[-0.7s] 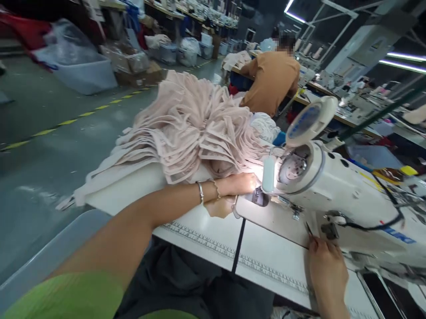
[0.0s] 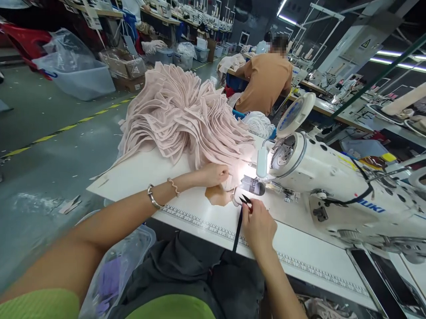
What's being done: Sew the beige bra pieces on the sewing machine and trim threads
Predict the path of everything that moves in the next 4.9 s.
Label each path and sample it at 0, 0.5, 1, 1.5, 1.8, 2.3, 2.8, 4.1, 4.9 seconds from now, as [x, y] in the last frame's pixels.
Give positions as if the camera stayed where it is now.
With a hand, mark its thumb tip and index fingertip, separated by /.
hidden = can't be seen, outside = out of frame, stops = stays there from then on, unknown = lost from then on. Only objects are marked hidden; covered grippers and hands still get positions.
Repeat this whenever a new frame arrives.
pile of beige bra pieces: [186, 120] [188, 121] [190, 154] [168, 179] [168, 174] [171, 169] [173, 167] stops
orange and black thread snips: [248, 203] [243, 191] [200, 279] [156, 317] outside outside outside [169, 282] [187, 278]
left hand: [226, 174]/[223, 179] [225, 184]/[218, 188] [172, 221]/[167, 222] [145, 268]/[144, 266] [147, 275]/[166, 261] [149, 271]/[157, 271] [139, 270]/[156, 269] [131, 275]/[136, 278] [165, 261]/[173, 262]
right hand: [249, 202]/[249, 202] [241, 192]/[241, 198] [203, 254]/[192, 270] [162, 289]/[158, 300] [146, 310]/outside [148, 312]/outside outside [173, 270]/[172, 277] [189, 275]/[184, 286]

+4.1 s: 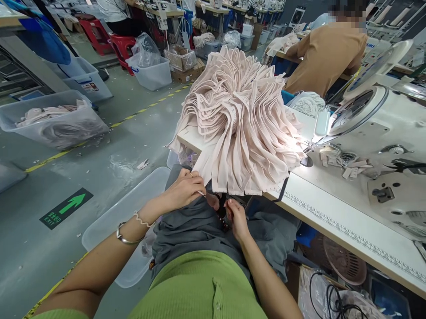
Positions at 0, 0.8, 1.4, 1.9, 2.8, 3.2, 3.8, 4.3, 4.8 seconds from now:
orange and black thread snips: [227, 204] [241, 203] [256, 201] [252, 203] [262, 197] [255, 202] [251, 199] [253, 192] [254, 194]
left hand: [204, 190]/[205, 195] [225, 189]/[230, 192] [235, 184]/[248, 182] [240, 189]/[254, 185] [247, 187]/[250, 191] [250, 188]/[258, 185] [246, 184]/[257, 185] [243, 185]/[251, 187] [242, 185]/[242, 190]
right hand: [229, 199]/[224, 208] [242, 204]/[234, 214] [257, 201]/[246, 210] [253, 205]/[247, 216] [264, 199]/[254, 209] [258, 201]/[250, 213] [254, 200]/[248, 211] [255, 194]/[249, 206] [259, 193]/[250, 203]

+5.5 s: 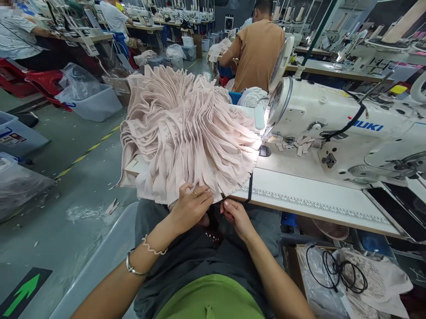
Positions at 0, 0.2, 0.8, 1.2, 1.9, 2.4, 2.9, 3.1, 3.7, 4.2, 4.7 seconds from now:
pile of beige bra pieces: [186, 136] [187, 135] [185, 137] [182, 136] [173, 133] [180, 136] [180, 137] [180, 138] stops
orange and black thread snips: [224, 200] [224, 206] [244, 187] [257, 175] [255, 182] [211, 207] [216, 210] [226, 202] [253, 187] [243, 184] [245, 178]
left hand: [209, 198]/[212, 200] [217, 192]/[227, 187] [235, 195]/[227, 193] [239, 182]/[234, 183] [207, 182]/[208, 171] [195, 203]/[200, 204] [204, 197]/[212, 193] [205, 197]/[210, 197] [224, 198]/[224, 196] [237, 196]/[232, 180] [235, 183]/[228, 184]
right hand: [225, 200]/[224, 213] [223, 205]/[223, 218] [251, 189]/[248, 191] [260, 178]/[259, 177] [255, 183]/[254, 181] [212, 206]/[212, 217] [220, 209]/[218, 219] [228, 201]/[225, 211] [251, 189]/[252, 190] [247, 184]/[248, 187] [247, 180]/[249, 180]

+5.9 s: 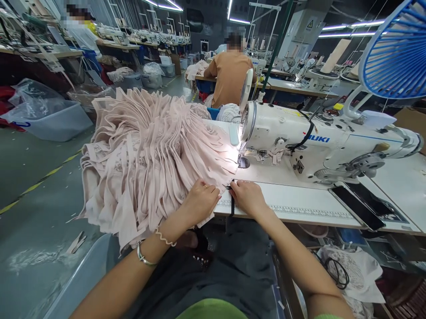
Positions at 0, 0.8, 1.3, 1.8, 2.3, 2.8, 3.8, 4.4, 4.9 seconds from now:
pile of beige bra pieces: [154, 162] [153, 160] [153, 160] [145, 163] [143, 167] [144, 167] [153, 172] [168, 175] [177, 163]
orange and black thread snips: [229, 187] [234, 180] [231, 171] [229, 193] [191, 230] [198, 231] [205, 134] hidden hidden
left hand: [220, 193]/[215, 196] [222, 181]/[222, 182] [220, 169]/[224, 167] [184, 202]/[189, 197] [170, 235]/[174, 236] [186, 218]/[197, 210] [61, 184]/[63, 185] [99, 183]/[95, 185] unknown
right hand: [232, 189]/[233, 189] [237, 180]/[239, 181] [234, 174]/[236, 177] [228, 194]/[230, 193] [194, 227]/[194, 241] [197, 229]/[199, 241] [204, 134]/[198, 126] [214, 173]/[213, 177] unknown

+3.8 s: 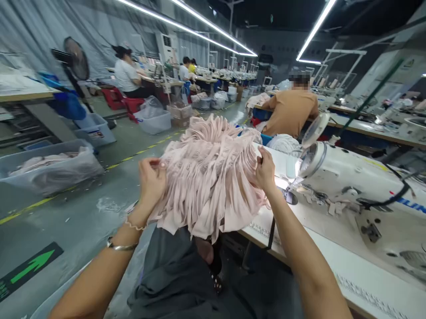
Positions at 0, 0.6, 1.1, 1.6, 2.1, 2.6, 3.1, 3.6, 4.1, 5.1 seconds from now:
pile of beige bra pieces: [213, 177] [220, 184] [229, 176] [237, 168] [235, 172] [234, 179] stops
orange and black thread snips: [261, 159] hidden hidden hidden hidden [273, 250] [200, 249] [192, 239] stops
left hand: [166, 167]/[165, 168] [178, 172]/[175, 173] unknown
right hand: [261, 159]/[256, 150] [257, 197]/[255, 200] unknown

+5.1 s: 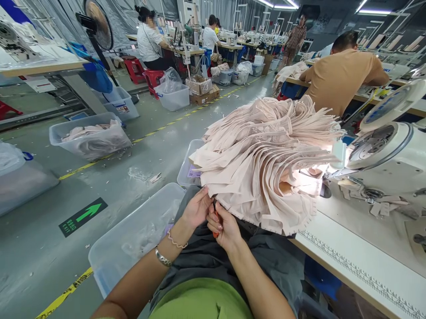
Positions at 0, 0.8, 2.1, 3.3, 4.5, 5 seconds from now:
pile of beige bra pieces: [265, 161] [265, 161] [257, 155] [261, 151] [258, 149] [251, 140]
orange and black thread snips: [215, 218] [224, 217] [259, 230] [299, 232] [307, 212] [311, 222]
left hand: [211, 187]/[213, 191] [218, 195]/[222, 188] [221, 199]/[219, 194] [281, 224]/[277, 225] [303, 219]/[302, 218] [239, 181]/[235, 175]
right hand: [217, 203]/[212, 212] [225, 215]/[220, 225] [259, 231]/[252, 234] [306, 237]/[303, 237] [313, 217]/[310, 217] [312, 223]/[308, 221]

